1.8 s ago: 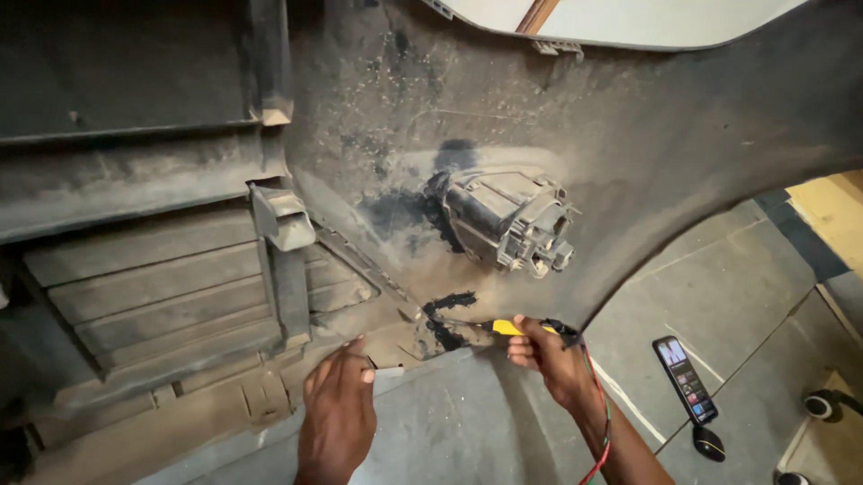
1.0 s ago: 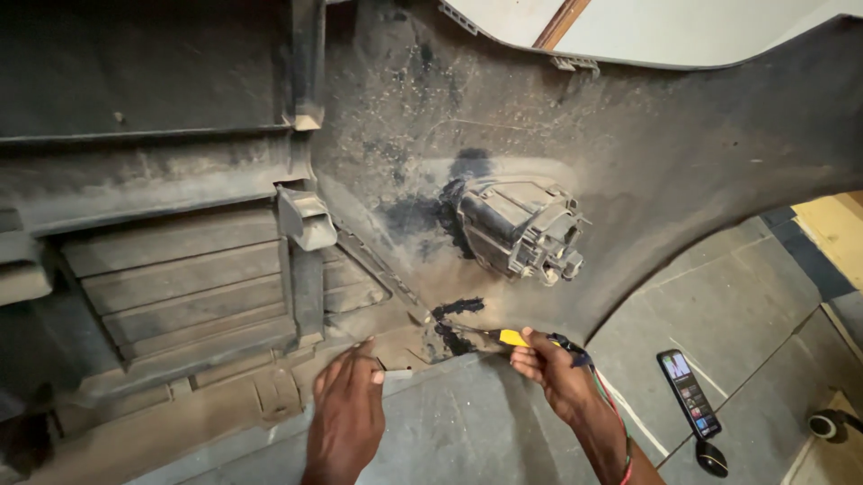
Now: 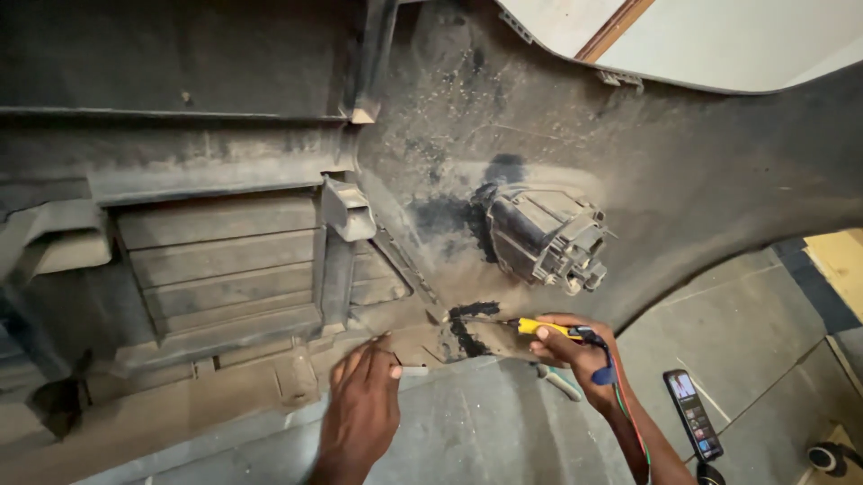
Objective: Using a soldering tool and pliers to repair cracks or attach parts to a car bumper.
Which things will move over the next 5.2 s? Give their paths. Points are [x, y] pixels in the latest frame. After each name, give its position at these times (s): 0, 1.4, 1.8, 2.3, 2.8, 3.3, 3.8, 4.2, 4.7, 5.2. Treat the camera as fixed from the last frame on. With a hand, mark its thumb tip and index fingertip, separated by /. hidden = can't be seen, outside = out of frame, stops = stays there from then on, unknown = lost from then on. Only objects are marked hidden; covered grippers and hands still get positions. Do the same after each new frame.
yellow soldering iron: [531, 326] [541, 338] [539, 344] [545, 316] [552, 322] [548, 320] [567, 344] [593, 358] [577, 359] [561, 364]
strip of metal staples: [411, 370] [412, 370] [414, 372] [413, 372] [413, 372] [413, 372] [416, 371] [499, 351] [515, 324] [513, 323]
left hand: [395, 369]/[390, 340] [397, 368]/[394, 361] [396, 368]/[395, 362] [395, 368]/[396, 364] [395, 368]/[394, 358] [394, 368]/[394, 362] [393, 370]/[395, 368] [497, 361]/[486, 354] [516, 341]/[511, 337] [519, 341]/[512, 341]
right hand: [543, 331]/[536, 321] [556, 334]/[549, 332] [549, 355]/[546, 341] [548, 328]/[545, 313] [557, 336]/[550, 318] [551, 333]/[548, 316] [578, 352]/[572, 345] [618, 365]/[607, 358] [598, 365]/[585, 359] [575, 374]/[571, 365]

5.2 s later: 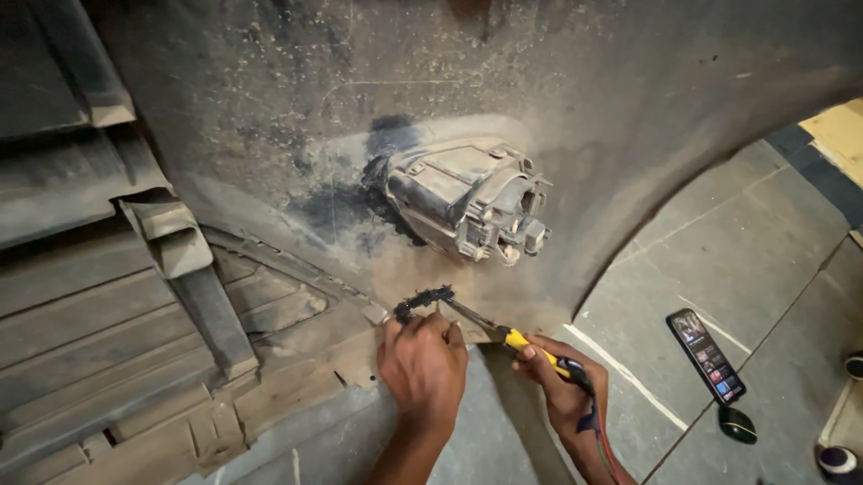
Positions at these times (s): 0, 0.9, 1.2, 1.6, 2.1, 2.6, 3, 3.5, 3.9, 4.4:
strip of metal staples: [444, 311] [444, 309] [443, 308] [442, 307] [441, 308] [441, 309] [441, 309] [424, 326] [379, 373] [370, 365]
left hand: [453, 330]/[445, 332] [453, 328]/[446, 326] [454, 329]/[448, 327] [454, 328]/[447, 326] [452, 329]/[445, 325] [452, 329]/[446, 326] [449, 327]/[441, 329] [422, 344]/[416, 343] [363, 388]/[356, 383] [351, 378]/[349, 376]

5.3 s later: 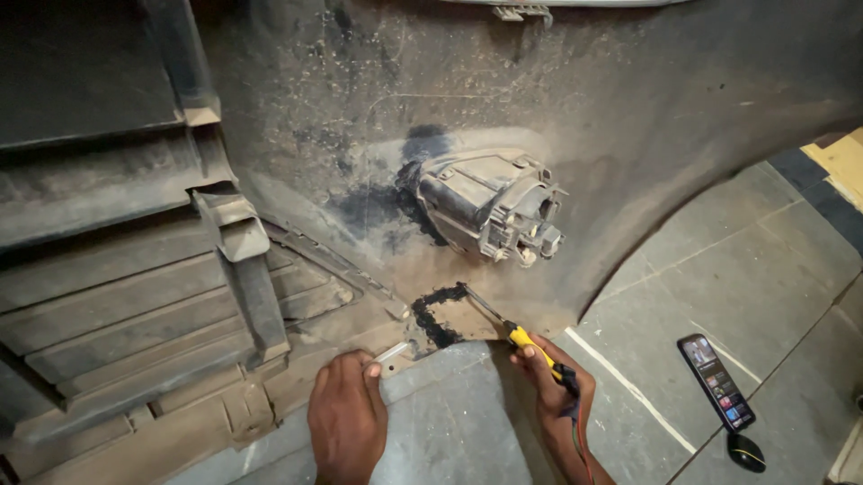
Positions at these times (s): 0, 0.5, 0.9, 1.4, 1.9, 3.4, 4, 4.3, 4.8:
yellow soldering iron: [519, 337] [508, 339] [504, 345] [517, 340] [509, 341] [522, 336] [505, 304] [483, 304] [458, 301]
strip of metal staples: [391, 354] [390, 353] [388, 351] [388, 351] [389, 351] [389, 349] [377, 352] [373, 357] [367, 359]
left hand: [374, 365]/[370, 364] [373, 364]/[371, 364] [371, 363]/[368, 362] [371, 363]/[369, 362] [372, 362]/[370, 363] [373, 362]/[368, 360] [367, 367]/[355, 364] [366, 368]/[354, 371] [361, 371]/[351, 371]
right hand: [532, 349]/[531, 335] [520, 351]/[519, 337] [517, 360]/[515, 344] [532, 352]/[529, 338] [524, 353]/[520, 341] [538, 347]/[535, 337] [519, 322]/[507, 303] [498, 317]/[486, 301] [472, 313]/[459, 298]

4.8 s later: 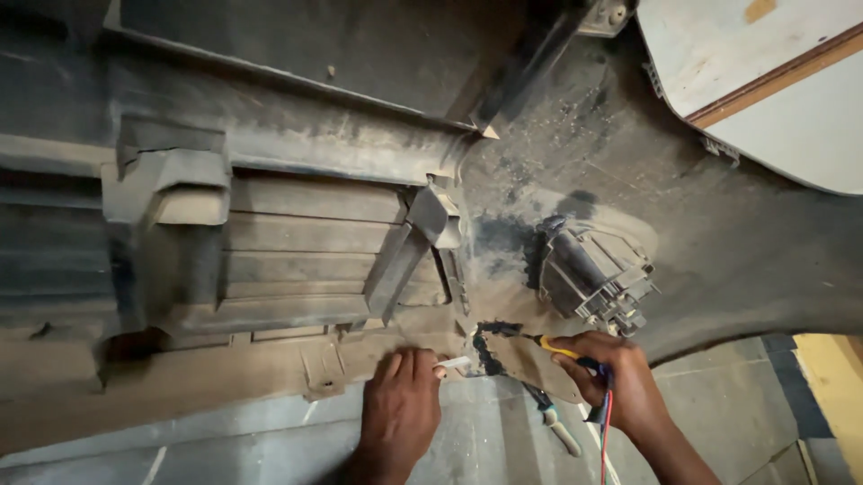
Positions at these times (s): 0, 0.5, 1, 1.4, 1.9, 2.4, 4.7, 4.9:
yellow soldering iron: [547, 344] [529, 335] [553, 354] [566, 377] [554, 385] [544, 387] [545, 383] [533, 382]
strip of metal staples: [453, 362] [452, 363] [450, 363] [454, 361] [456, 358] [459, 358] hidden [375, 300]
right hand: [558, 361]/[550, 341] [543, 351]/[526, 333] [566, 368]/[565, 354] [582, 393]/[580, 382] [568, 402]/[566, 390] [557, 403]/[555, 391] [558, 400]/[539, 392] [546, 400]/[531, 390]

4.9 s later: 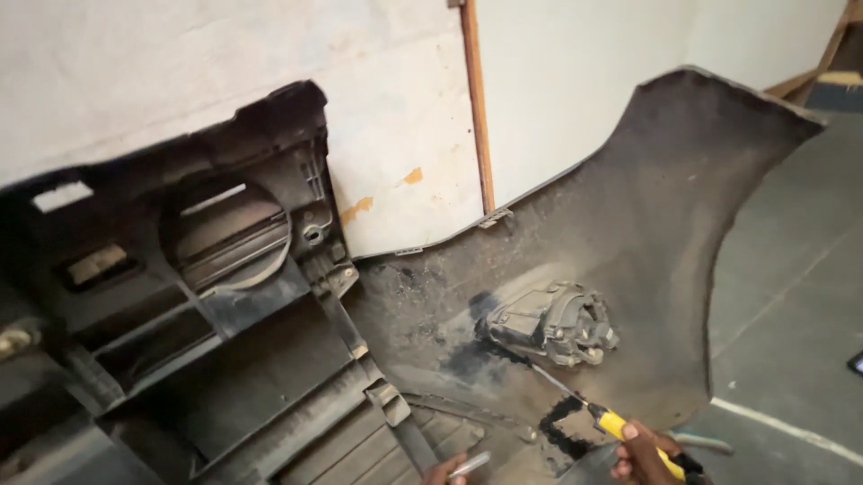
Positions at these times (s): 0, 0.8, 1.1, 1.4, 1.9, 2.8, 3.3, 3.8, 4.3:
yellow soldering iron: [611, 423] [580, 396] [527, 333] [502, 327] [489, 317] [480, 320] [477, 320] stops
strip of metal staples: [469, 465] [407, 314] [413, 307] [415, 299] [415, 298] [408, 297] stops
left hand: outside/[455, 471] [415, 319]/[397, 316] [417, 313]/[405, 310] [422, 307]/[408, 311] [422, 307]/[412, 314] [418, 304]/[404, 317] stops
right hand: [628, 429]/[623, 429] [605, 406]/[594, 390] [538, 348]/[532, 331] [514, 341]/[509, 326] [499, 335]/[496, 318] [495, 333]/[487, 320] [491, 334]/[483, 322] [486, 334]/[480, 315] [482, 332]/[478, 316]

